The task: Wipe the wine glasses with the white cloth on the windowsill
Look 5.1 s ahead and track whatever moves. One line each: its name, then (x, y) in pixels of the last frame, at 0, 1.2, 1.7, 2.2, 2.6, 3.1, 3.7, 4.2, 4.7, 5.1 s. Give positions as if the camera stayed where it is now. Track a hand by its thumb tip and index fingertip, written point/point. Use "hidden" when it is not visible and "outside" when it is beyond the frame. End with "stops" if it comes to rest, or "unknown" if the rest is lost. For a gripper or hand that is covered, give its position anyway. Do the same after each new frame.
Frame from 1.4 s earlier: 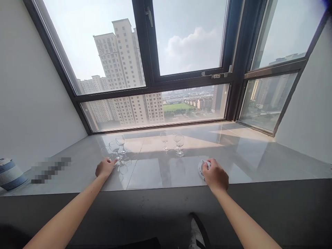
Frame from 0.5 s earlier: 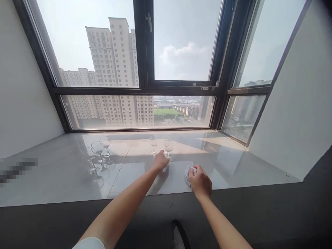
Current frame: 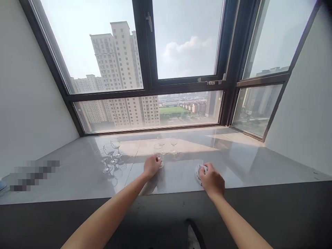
clear wine glass: (160, 154) (126, 152) stops
clear wine glass: (159, 142) (159, 142) (163, 146) (135, 154) (131, 151) stops
clear wine glass: (174, 145) (174, 145) (174, 145) (174, 145) (174, 145) (174, 145) (178, 146) (134, 165) (119, 166) (108, 166)
left hand: (161, 161)/(159, 163) (159, 155)/(156, 149) (166, 152)/(164, 153) (138, 160)/(136, 163) (130, 158)/(127, 160) (157, 160)/(156, 160) (180, 155)/(178, 151) (142, 176)/(142, 171) (129, 173)/(126, 166) (125, 173)/(124, 175)

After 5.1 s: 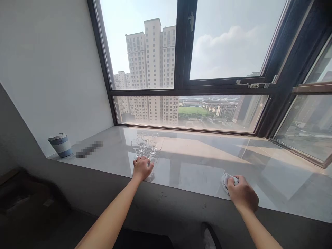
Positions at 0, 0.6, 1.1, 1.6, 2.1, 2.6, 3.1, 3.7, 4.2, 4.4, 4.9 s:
clear wine glass: (148, 154) (149, 154) (149, 153) (151, 155) (150, 155) (160, 159) stops
left hand: (153, 162)/(151, 164) (153, 162)/(151, 164) (154, 164)/(152, 159) (155, 165)/(153, 159) (154, 166)/(153, 162) (166, 176)/(165, 171) (165, 176)/(163, 172) (165, 176)/(163, 172) (165, 177)/(163, 172) (165, 177)/(164, 171) (167, 178)/(166, 169)
right hand: (232, 178)/(234, 177) (233, 178)/(234, 177) (232, 178)/(234, 177) (233, 178)/(234, 177) (233, 177)/(234, 178) (233, 178)/(234, 178) (232, 178)/(234, 178) (232, 178)/(234, 178) (232, 178)/(234, 178) (232, 178)/(234, 178) (224, 180)/(228, 172)

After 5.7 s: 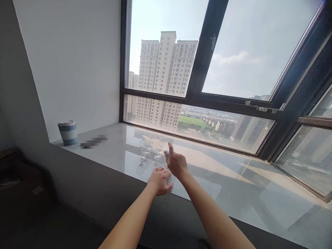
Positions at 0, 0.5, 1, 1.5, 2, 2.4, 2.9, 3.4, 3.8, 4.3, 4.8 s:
white cloth: (168, 156) (164, 161) (166, 164) (165, 165) (163, 161) (163, 161) (168, 159) (167, 159) (167, 159) (166, 157) (177, 154)
left hand: (173, 185)/(171, 176) (172, 185)/(171, 176) (173, 185)/(172, 171) (173, 186)/(172, 171) (174, 185)/(173, 172) (173, 186)/(173, 172) (173, 185)/(172, 170) (173, 185)/(172, 170) (173, 185)/(171, 169) (173, 185)/(171, 171) (170, 180)/(168, 166)
right hand: (167, 155)/(169, 144) (159, 159)/(168, 142) (157, 161)/(165, 145) (157, 164)/(164, 147) (160, 157)/(165, 147) (160, 155)/(165, 147) (172, 152)/(176, 143) (172, 153)/(176, 145) (171, 155)/(176, 145) (168, 162)/(169, 147) (185, 154)/(190, 144)

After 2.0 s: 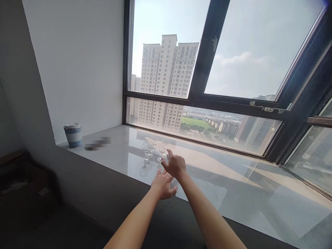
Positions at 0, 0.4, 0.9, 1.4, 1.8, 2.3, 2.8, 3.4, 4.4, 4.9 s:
white cloth: (167, 163) (166, 163) (171, 161) (171, 161) (171, 161) (170, 159) (181, 156) (174, 174) (198, 178) (191, 182)
clear wine glass: (169, 171) (169, 170) (170, 167) (170, 168) (170, 168) (169, 167) (169, 166) (167, 165) stops
left hand: (178, 188)/(177, 174) (177, 188)/(176, 174) (177, 188)/(176, 172) (177, 188)/(175, 172) (177, 188)/(175, 172) (177, 187)/(175, 174) (173, 182)/(172, 168) (172, 183)/(170, 163) stops
right hand: (164, 159)/(169, 148) (164, 157)/(169, 149) (176, 154)/(179, 145) (175, 155)/(180, 147) (175, 157)/(179, 147) (171, 164)/(172, 149) (189, 156)/(194, 146) (176, 168)/(180, 158) (212, 168)/(213, 155) (192, 176)/(195, 165)

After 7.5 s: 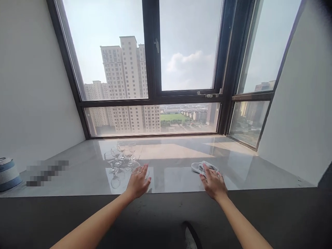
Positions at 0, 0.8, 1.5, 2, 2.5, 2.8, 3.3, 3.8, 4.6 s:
clear wine glass: (111, 162) (111, 162) (111, 162) (113, 165) (116, 168) (132, 169) (139, 174) stops
clear wine glass: (139, 165) (175, 148) (176, 153) stops
left hand: (149, 178)/(149, 164) (184, 156)/(179, 151) (148, 172)/(147, 171) unknown
right hand: (202, 174)/(203, 164) (202, 173)/(204, 164) (202, 175)/(203, 166) (202, 175)/(203, 167) (203, 176)/(203, 165) (204, 176)/(206, 164) (201, 174)/(208, 164) (208, 176)/(210, 164) (212, 178)/(214, 166)

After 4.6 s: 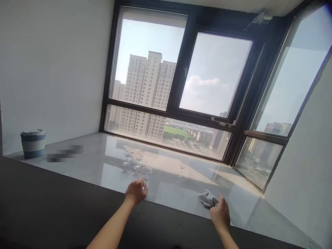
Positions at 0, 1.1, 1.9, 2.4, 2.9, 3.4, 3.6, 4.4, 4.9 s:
white cloth: (208, 199) (146, 167) (142, 172) (141, 171) (141, 171) (139, 169) (138, 169) (144, 167) (141, 185)
clear wine glass: (146, 177) (145, 175) (143, 179) (143, 181) (143, 181) (143, 179) (143, 178) (144, 175) (134, 171)
left hand: (145, 185)/(144, 185) (145, 185)/(145, 185) (144, 186)/(144, 187) (145, 186)/(144, 186) (144, 186)/(144, 187) (143, 182)/(143, 186) (143, 183)/(143, 185) (144, 182)/(143, 188) (138, 173)/(140, 179)
right hand: (215, 206)/(218, 194) (151, 174)/(147, 157) (139, 168)/(144, 155) (138, 167)/(140, 158) (140, 166)/(141, 160) (140, 164)/(144, 159) (137, 163)/(141, 158) (147, 161)/(149, 154) (147, 168)/(151, 164)

